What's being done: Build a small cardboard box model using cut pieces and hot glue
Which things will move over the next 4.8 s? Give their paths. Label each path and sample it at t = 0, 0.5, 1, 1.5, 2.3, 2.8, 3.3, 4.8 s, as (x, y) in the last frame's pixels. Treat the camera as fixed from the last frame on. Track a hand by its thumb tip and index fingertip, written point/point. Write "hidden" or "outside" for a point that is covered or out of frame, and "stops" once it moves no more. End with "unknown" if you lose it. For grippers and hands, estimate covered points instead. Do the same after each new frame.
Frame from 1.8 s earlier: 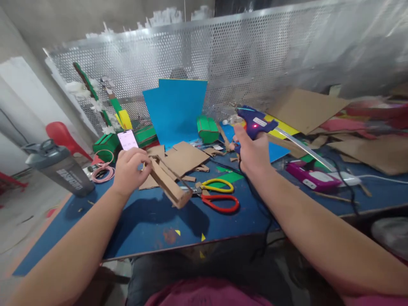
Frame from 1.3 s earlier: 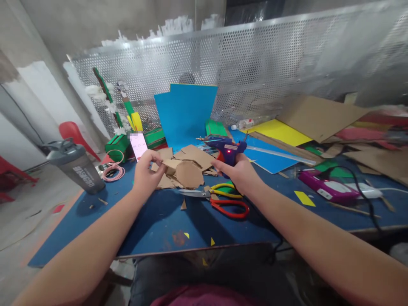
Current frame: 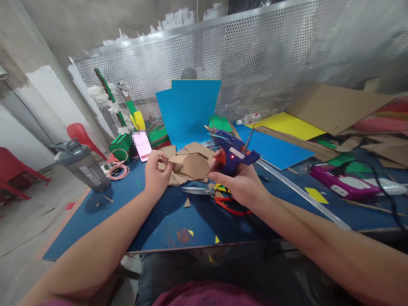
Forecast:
brown cardboard box model: (190, 166) (193, 160) (198, 160) (209, 152) (208, 153) (207, 158) (199, 161) (197, 175)
blue hot glue gun: (233, 151) (240, 149) (245, 143) (255, 138) (247, 145) (242, 145) (238, 157) (256, 161)
left hand: (168, 164)/(167, 160) (164, 163)/(164, 161) (173, 166)/(174, 161) (200, 180)/(190, 161) (200, 182)/(190, 159) (207, 189)/(190, 158) (200, 179)/(189, 155) (198, 185)/(200, 159)
right hand: (204, 176)/(214, 159) (211, 168)/(218, 155) (218, 152)/(227, 150) (224, 144)/(234, 145) (218, 154)/(222, 154) (214, 154)/(221, 154) (204, 172)/(210, 167) (213, 168)/(214, 171)

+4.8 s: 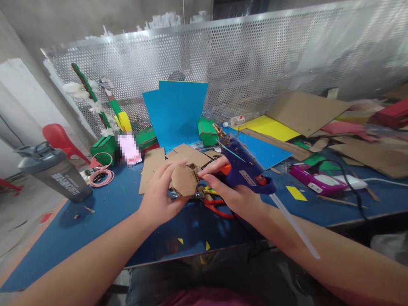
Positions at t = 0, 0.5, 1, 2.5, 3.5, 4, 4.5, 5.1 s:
brown cardboard box model: (186, 181) (183, 180) (177, 180) (172, 173) (171, 171) (164, 175) (171, 176) (180, 176)
blue hot glue gun: (244, 166) (236, 160) (212, 165) (264, 146) (235, 177) (239, 153) (213, 154) (224, 148)
left hand: (187, 191)/(188, 163) (187, 181)/(177, 161) (174, 171)/(173, 161) (179, 172)/(166, 160) (176, 169)/(165, 159) (159, 159)/(155, 157) (171, 162)/(167, 163) (174, 167)/(166, 171)
right hand: (202, 174)/(203, 176) (202, 169)/(211, 164) (205, 174)/(205, 172) (218, 164)/(228, 153) (201, 173)/(218, 168) (204, 165)/(215, 160) (192, 168)/(202, 164) (204, 159)/(214, 157)

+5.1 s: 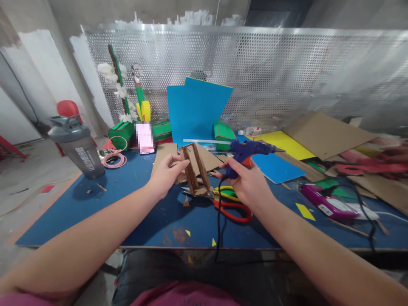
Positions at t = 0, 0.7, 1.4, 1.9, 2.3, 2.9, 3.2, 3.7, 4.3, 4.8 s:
blue hot glue gun: (247, 150) (251, 147) (249, 151) (252, 151) (259, 150) (251, 151) (249, 151) (253, 150) (258, 149) (261, 148)
left hand: (192, 160)/(182, 163) (185, 151)/(180, 158) stops
right hand: (226, 157)/(233, 158) (234, 156)/(237, 159) (226, 159)/(232, 159) (228, 159)/(236, 158) (232, 157)/(241, 156) (229, 160)/(236, 159) (226, 162)/(233, 160) (228, 160)/(236, 159) (231, 158)/(240, 158) (232, 158)/(243, 157)

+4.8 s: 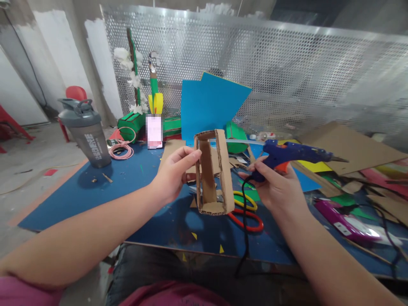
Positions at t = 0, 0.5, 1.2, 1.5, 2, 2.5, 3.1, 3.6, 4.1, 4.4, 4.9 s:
brown cardboard box model: (214, 172) (213, 172) (214, 170) (213, 172) (211, 168) (201, 154) (190, 136) (202, 140) (203, 144) stops
blue hot glue gun: (287, 154) (294, 156) (286, 151) (279, 149) (272, 150) (252, 159) (245, 179) (225, 177) (229, 179) stops
left hand: (203, 150)/(195, 160) (203, 151)/(194, 160) (200, 145)/(197, 154) (201, 147)/(199, 156) (203, 150)/(193, 155) (190, 136)/(182, 142) (189, 136)/(174, 139) (209, 165)/(187, 155) (213, 174)/(188, 159) (214, 171)/(186, 157) (213, 174)/(184, 159)
right hand: (252, 161)/(262, 161) (252, 160)/(267, 161) (260, 156)/(265, 162) (259, 154)/(261, 162) (252, 157)/(260, 159) (243, 170)/(254, 166) (238, 189)/(235, 184) (228, 185)/(225, 179) (232, 190)/(229, 180) stops

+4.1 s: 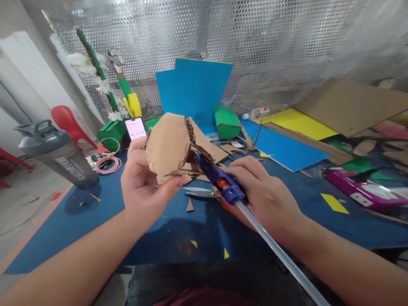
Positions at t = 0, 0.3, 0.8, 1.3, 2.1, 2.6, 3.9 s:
blue hot glue gun: (218, 178) (218, 176) (221, 176) (223, 178) (223, 181) (223, 179) (230, 178)
right hand: (224, 189)/(218, 178) (222, 188)/(218, 178) (225, 188)/(221, 177) (225, 187)/(222, 180) (226, 191)/(224, 188) (223, 188)/(221, 179) (228, 187)/(228, 184)

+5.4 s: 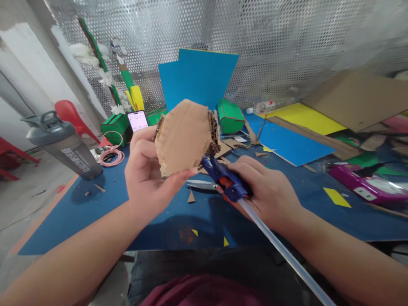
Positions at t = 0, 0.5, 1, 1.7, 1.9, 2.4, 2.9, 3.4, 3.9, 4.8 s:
brown cardboard box model: (186, 139) (170, 127) (162, 119) (158, 121) (157, 121) (161, 135) (164, 124) (166, 134) (165, 135) (172, 150)
blue hot glue gun: (223, 178) (246, 171) (274, 166) (372, 156) (297, 161) (246, 153) (260, 160) (260, 148) (266, 142) (244, 122)
left hand: (199, 180)/(163, 160) (185, 163)/(152, 153) (157, 133)/(144, 138) (170, 151)/(142, 140) (167, 151)/(139, 142) (184, 172)/(140, 153) (163, 132)/(148, 137) (163, 127)/(149, 135) (161, 126)/(148, 135) (161, 128)/(159, 138)
right hand: (223, 184)/(221, 175) (235, 178)/(234, 174) (258, 180)/(253, 177) (376, 179)/(292, 164) (299, 178)/(264, 175) (237, 164)/(242, 183) (262, 172)/(240, 181) (265, 151)/(241, 165) (263, 151)/(247, 164) (237, 119)/(232, 141)

